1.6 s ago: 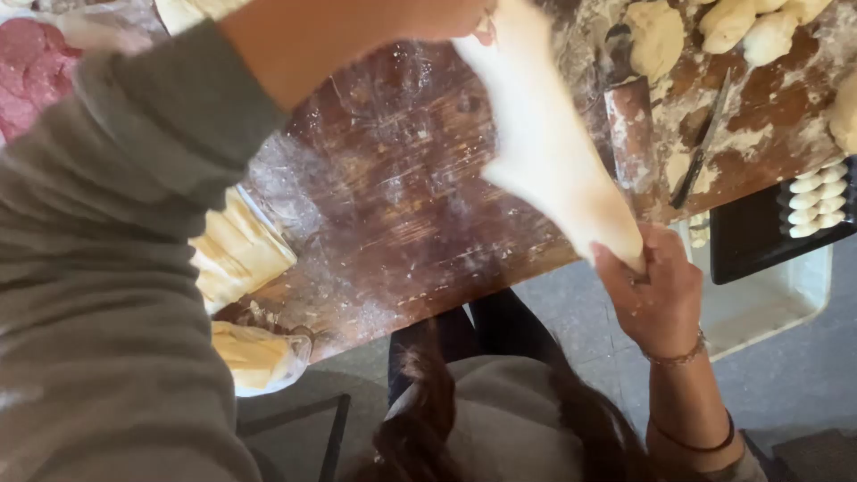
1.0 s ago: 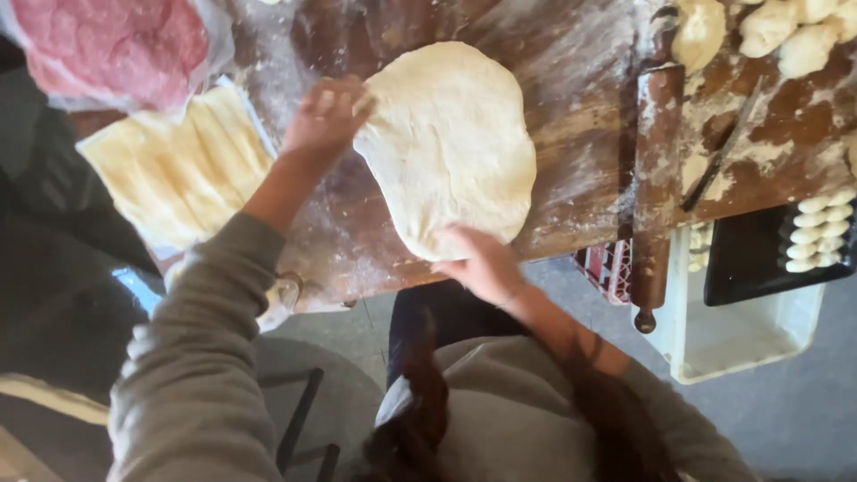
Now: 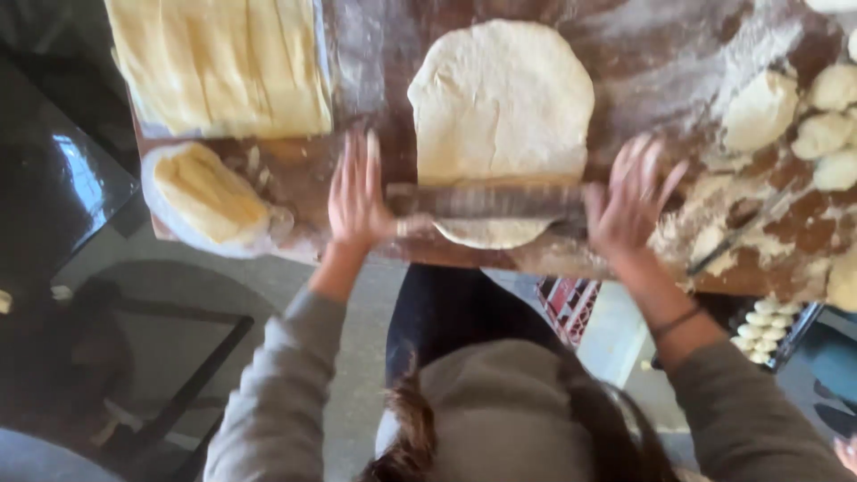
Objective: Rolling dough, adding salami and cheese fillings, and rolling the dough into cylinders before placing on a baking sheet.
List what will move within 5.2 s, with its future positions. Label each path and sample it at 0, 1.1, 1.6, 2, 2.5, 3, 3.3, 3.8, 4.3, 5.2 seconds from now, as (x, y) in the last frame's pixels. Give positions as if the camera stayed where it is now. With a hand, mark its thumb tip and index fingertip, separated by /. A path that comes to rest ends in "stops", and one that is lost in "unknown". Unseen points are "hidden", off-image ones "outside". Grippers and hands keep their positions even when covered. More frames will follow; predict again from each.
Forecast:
flattened dough sheet: (501, 127) (501, 127) (501, 127) (501, 127) (501, 127) (501, 127) (501, 127) (501, 127) (501, 127) (466, 87)
wooden rolling pin: (495, 204) outside outside outside (540, 10) (532, 181) (530, 262) (528, 283) (523, 288) (703, 162)
left hand: (433, 216)/(369, 136) (423, 88)/outside outside outside (447, 42)/outside (446, 213)/(389, 146) (453, 251)/(396, 178) (457, 220)/(388, 162) (436, 269)/(403, 213) outside
right hand: (595, 188)/(630, 149) (591, 125)/(645, 68) outside outside (668, 25)/outside (631, 204)/(646, 192) (592, 223)/(637, 181) (591, 226)/(625, 185) (571, 297)/(588, 259) (512, 168)/(551, 165)

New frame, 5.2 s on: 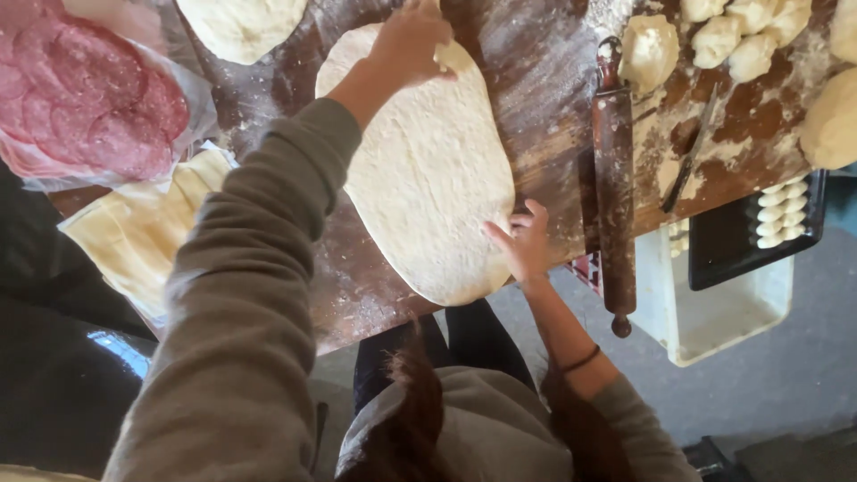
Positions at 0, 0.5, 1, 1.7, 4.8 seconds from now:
flattened dough sheet: (422, 167) (438, 196) (557, 129) (433, 167) (432, 138)
wooden rolling pin: (615, 194) (615, 194) (615, 194) (632, 183) (400, 72)
left hand: (454, 80)/(441, 40) (432, 135)/(430, 96) unknown
right hand: (486, 228)/(518, 207) (516, 247)/(513, 233) (530, 262)/(541, 246) (600, 261)/(652, 241) (480, 32)/outside

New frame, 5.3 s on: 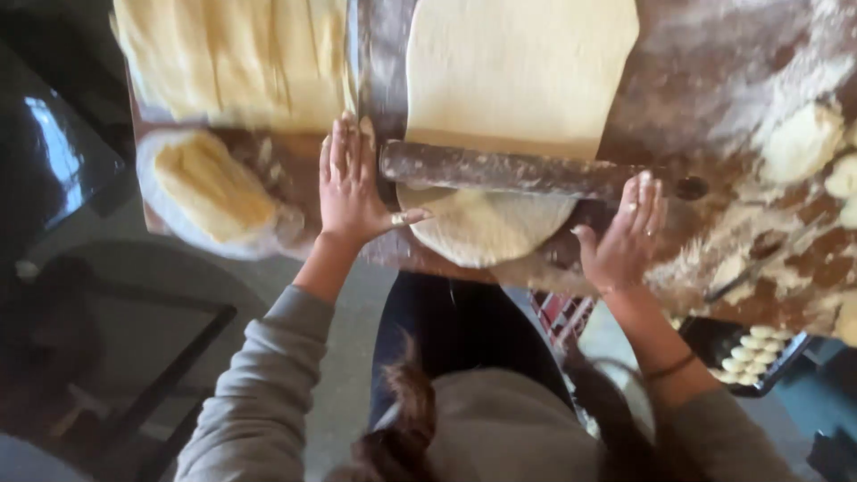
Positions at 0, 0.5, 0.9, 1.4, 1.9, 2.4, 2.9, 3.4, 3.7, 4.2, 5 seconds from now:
flattened dough sheet: (512, 94) (512, 94) (512, 94) (512, 94) (508, 108) (496, 83) (486, 88) (476, 88) stops
wooden rolling pin: (522, 174) (509, 275) (498, 304) (544, 294) (706, 244) (683, 205) stops
left hand: (427, 203)/(364, 114) (431, 282)/(365, 203) (426, 275)/(363, 207) (400, 324)/(322, 289) (449, 234)/(414, 217) (449, 210)/(440, 214) (414, 223)/(385, 194) (363, 195)/(315, 159) (351, 179)/(308, 150) (297, 91)/(259, 68) outside
right hand: (585, 215)/(642, 168) (570, 290)/(618, 249) (560, 277)/(622, 234) (597, 348)/(625, 330) (629, 296)/(670, 283) (491, 233)/(511, 214) (520, 232)/(548, 209) (476, 184)/(523, 134) (507, 48)/outside outside outside

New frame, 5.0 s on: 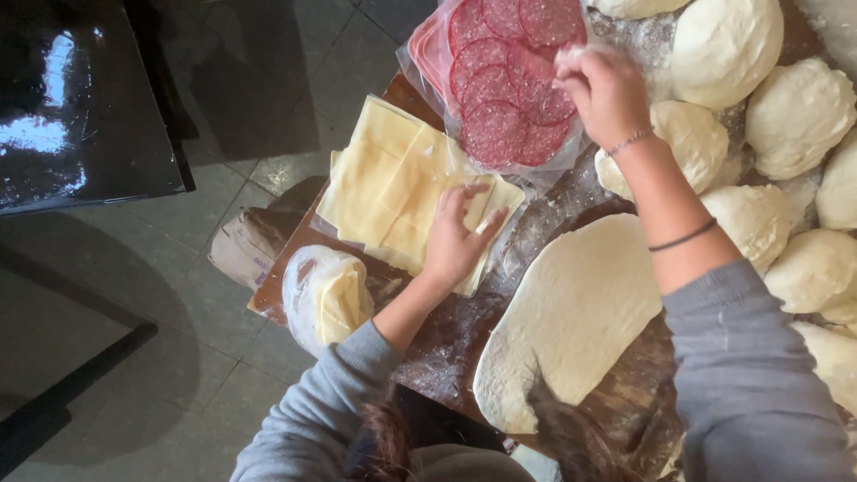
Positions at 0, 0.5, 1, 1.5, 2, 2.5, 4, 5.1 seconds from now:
round salami slice: hidden hidden (526, 91) (493, 192) (567, 347) (692, 401) (670, 332) (670, 332)
round salami slice: (538, 64) (489, 224) (448, 262) (447, 267) (549, 389) (592, 383) (536, 414) (494, 411)
left hand: (506, 213)/(481, 184) (502, 225)/(502, 204) (461, 262)/(454, 244) (453, 247)/(458, 238) (557, 359)/(557, 362) (564, 381)/(564, 385) (537, 401)/(507, 351) (488, 363)/(497, 365)
right hand: (556, 80)/(564, 78) (538, 132)/(539, 121) (502, 90)/(520, 84) (509, 203)/(500, 196) (581, 361)/(575, 352) (702, 399)/(704, 393) (624, 374)/(663, 367) (601, 457)/(601, 447)

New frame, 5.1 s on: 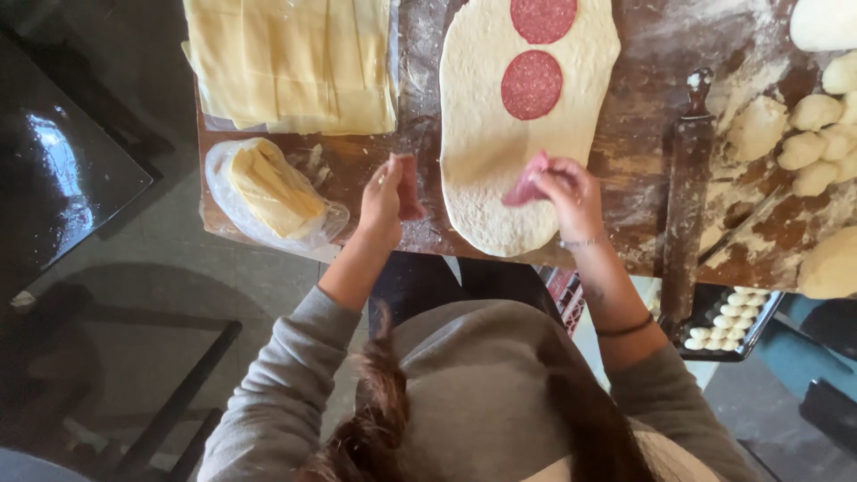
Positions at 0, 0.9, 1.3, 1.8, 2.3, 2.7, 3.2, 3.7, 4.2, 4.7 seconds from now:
kitchen knife: (739, 228) (739, 228) (731, 218) (707, 130) (476, 178) (425, 183) (455, 184) (497, 175) (640, 88) (731, 29)
round salami slice: (528, 182) (531, 147) stops
round salami slice: (407, 187) (519, 207) (518, 198) stops
thick piece of cheese: hidden hidden hidden (274, 132) (341, 177) (375, 177) (420, 175) (486, 157) (528, 178) (412, 109)
thin cheese strip: hidden hidden hidden hidden hidden hidden hidden hidden (566, 159) (624, 76)
left hand: (395, 156)/(412, 157) (508, 200)/(512, 181) (493, 202)/(498, 175) (296, 151)/(251, 140) (341, 178)/(339, 168) (363, 186)/(376, 161) (414, 178)/(418, 141) (495, 175)/(486, 137) (537, 180)/(542, 160) (381, 95)/(391, 89)
right hand: (535, 177)/(535, 169) (676, 236)/(697, 227) (698, 241)/(712, 240) (688, 196)/(687, 194) (501, 249)/(502, 234) (436, 261)/(444, 237) (455, 252)/(470, 237) (497, 225)/(508, 216) (563, 176)/(583, 159) (611, 86)/(653, 69)

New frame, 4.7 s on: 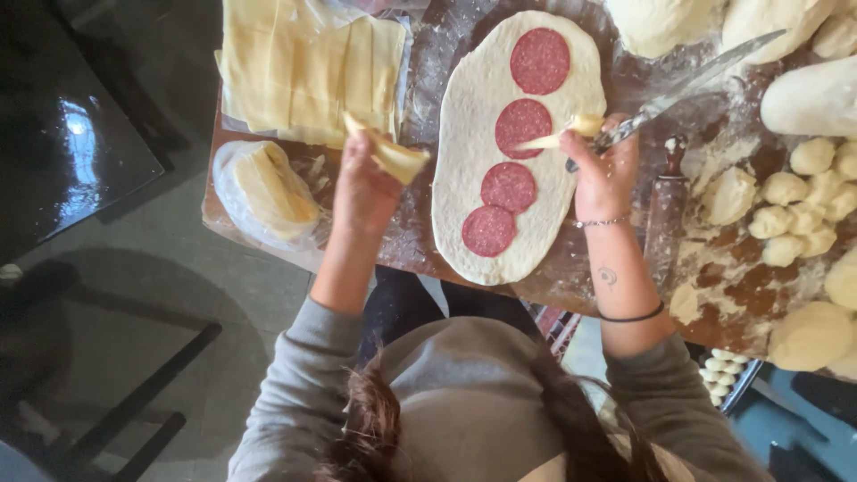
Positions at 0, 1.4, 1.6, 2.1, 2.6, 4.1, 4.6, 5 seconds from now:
kitchen knife: (676, 96) (424, 229) (421, 242) (493, 189) (527, 189) (421, 239) (467, 220) (458, 188)
thick piece of cheese: (388, 150) (412, 200) (405, 201) (435, 241) (434, 251) (400, 199) (391, 228) (379, 171)
thin cheese strip: (562, 134) (502, 102) stops
thin cheese strip: hidden hidden hidden hidden (464, 259) (485, 163) stops
left hand: (360, 137)/(371, 132) (408, 209)/(411, 186) (415, 217)/(406, 190) (435, 247)/(439, 230) (436, 245)/(447, 226) (414, 227)/(404, 184) (390, 248)/(403, 235) (372, 196)/(370, 181)
right hand: (565, 140)/(602, 127) (437, 260)/(446, 259) (430, 262)/(442, 260) (453, 246)/(473, 240) (475, 245)/(494, 238) (439, 262)/(451, 262) (455, 254)/(467, 276) (435, 220)/(459, 220)

